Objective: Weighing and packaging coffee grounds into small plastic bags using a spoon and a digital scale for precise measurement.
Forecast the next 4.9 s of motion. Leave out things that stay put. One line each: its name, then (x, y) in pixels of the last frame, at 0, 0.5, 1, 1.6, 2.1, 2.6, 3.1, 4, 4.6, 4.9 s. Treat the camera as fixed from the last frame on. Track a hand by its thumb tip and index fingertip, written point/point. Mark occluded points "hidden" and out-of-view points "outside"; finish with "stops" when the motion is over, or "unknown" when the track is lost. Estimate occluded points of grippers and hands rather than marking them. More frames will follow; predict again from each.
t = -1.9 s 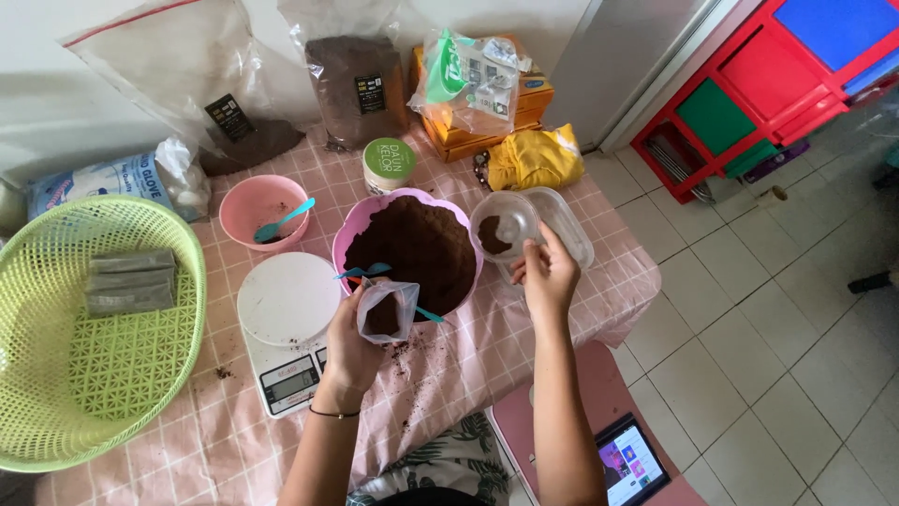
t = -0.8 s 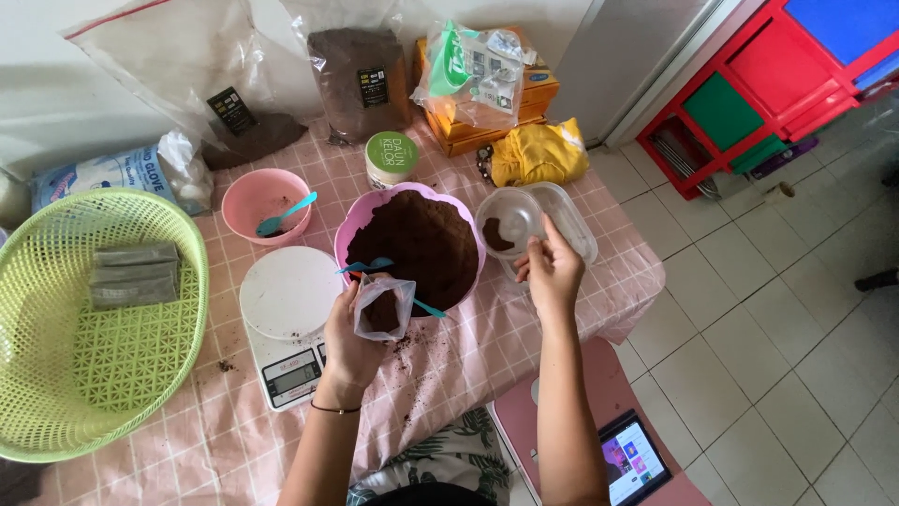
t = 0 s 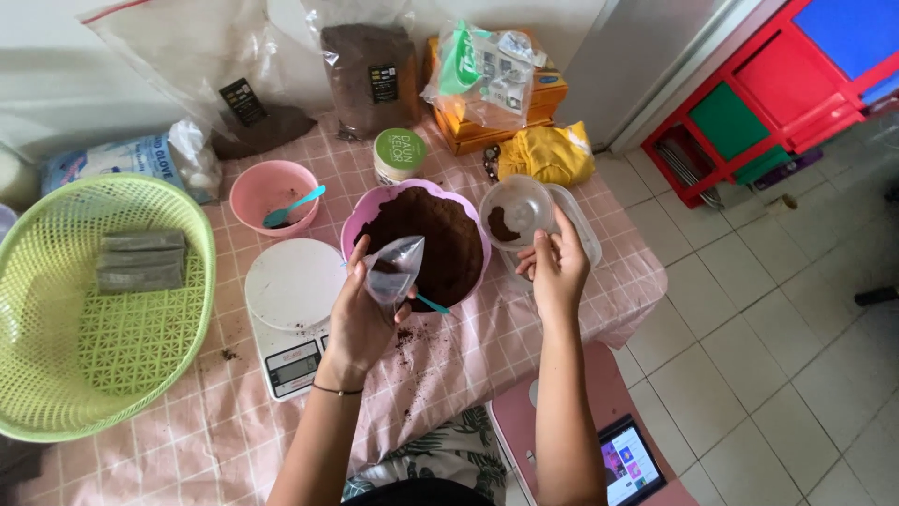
small clear round plastic cup: (517, 212) (410, 212) (396, 235) (414, 212) (285, 269) (254, 297) stops
small clear zip bag of coffee grounds: (393, 273) (400, 276) (398, 283) (375, 286) (264, 343) (247, 350) (275, 310) (303, 323) (310, 328) (311, 341)
left hand: (359, 264)/(370, 239) (370, 255)/(409, 260) (366, 249)/(414, 259) (349, 256)/(398, 258) (218, 298)/(242, 304) (195, 319)/(233, 319) (219, 311)/(225, 298) (284, 307)/(290, 309) (303, 326)/(288, 319) (272, 344)/(282, 333)
right hand: (544, 235)/(555, 205) (468, 216)/(469, 173) (463, 247)/(453, 241) (480, 238)/(500, 202) (347, 277)/(361, 247) (323, 296)/(342, 275) (321, 309)/(300, 308) (314, 337)/(314, 323) (322, 333)/(330, 319) (350, 317)/(335, 318)

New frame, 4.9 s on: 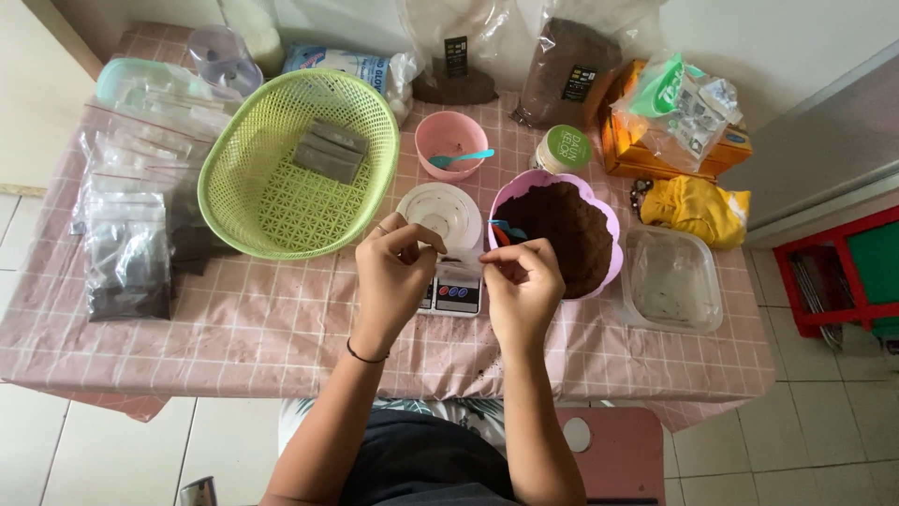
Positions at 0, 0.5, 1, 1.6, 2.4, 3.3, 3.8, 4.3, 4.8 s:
small clear zip bag of coffee grounds: (458, 267) (481, 259) (493, 256) (457, 231) (476, 206) (474, 221) (464, 214) (465, 224) (472, 233)
left hand: (428, 254)/(445, 249) (477, 259)/(465, 232) (479, 263)/(472, 233) (442, 237)/(444, 235) (456, 245)/(456, 228) (466, 258)/(450, 242) (460, 249)/(442, 236) (458, 254)/(439, 244) (468, 261)/(447, 248)
right hand: (492, 264)/(485, 258) (516, 253)/(526, 244) (471, 249)/(487, 252) (490, 230)/(490, 235) (538, 203)/(534, 215) (540, 214)/(542, 216) (532, 223)/(534, 219) (524, 229)/(525, 229) (522, 227)/(526, 230)

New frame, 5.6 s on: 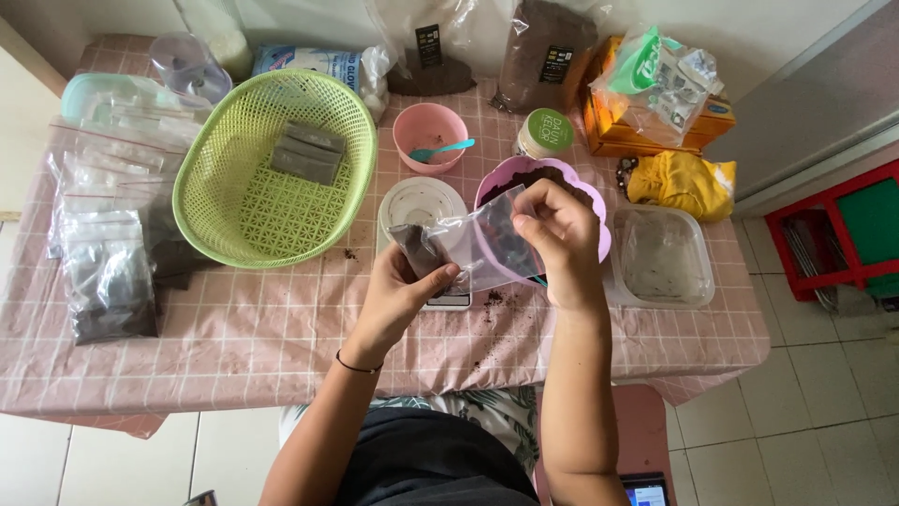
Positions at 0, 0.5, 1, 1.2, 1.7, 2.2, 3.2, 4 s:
small clear zip bag of coffee grounds: (466, 243) (466, 245) (448, 236) (442, 223) (464, 234) (443, 234) (472, 247) (445, 232)
left hand: (462, 267)/(441, 259) (460, 269)/(441, 260) (452, 256)/(436, 252) (404, 232)/(417, 221) (474, 268)/(457, 254) (426, 233)/(422, 247) (428, 255)/(427, 257) (427, 254)/(414, 254)
right hand: (513, 213)/(514, 219) (506, 214)/(508, 213) (497, 207)/(496, 190) (459, 243)/(456, 214) (483, 233)/(488, 241) (454, 242)/(463, 231) (492, 226)/(494, 240) (469, 246)/(474, 250)

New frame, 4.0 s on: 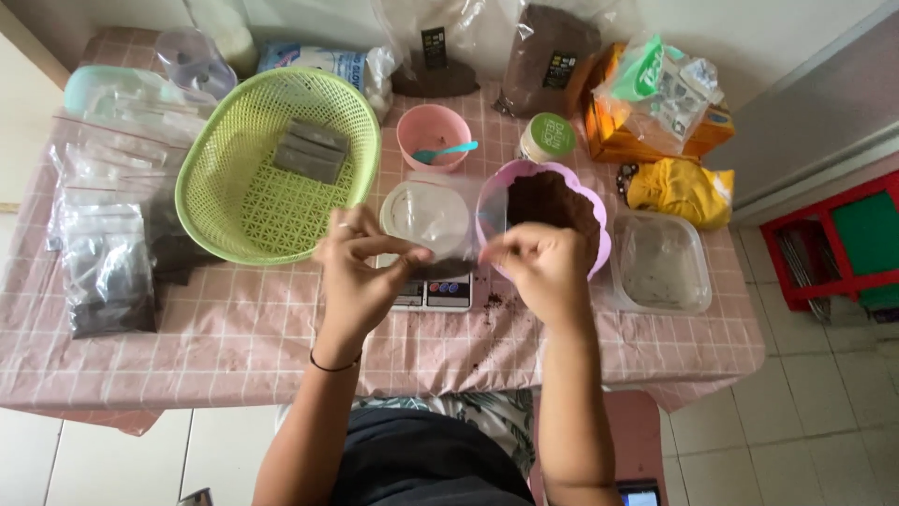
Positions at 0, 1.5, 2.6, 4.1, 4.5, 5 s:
small clear zip bag of coffee grounds: (449, 233) (467, 254) (456, 237) (519, 240) (587, 206) (543, 188)
left hand: (431, 255)/(418, 255) (445, 260)/(433, 263) (399, 233)/(444, 235) (400, 241)/(462, 241) (408, 247)/(459, 251) (431, 234)/(511, 248)
right hand: (473, 248)/(478, 252) (484, 298)/(498, 303) (496, 237)/(498, 238) (520, 229)/(528, 224) (567, 198)/(570, 221) (531, 182)/(543, 202)

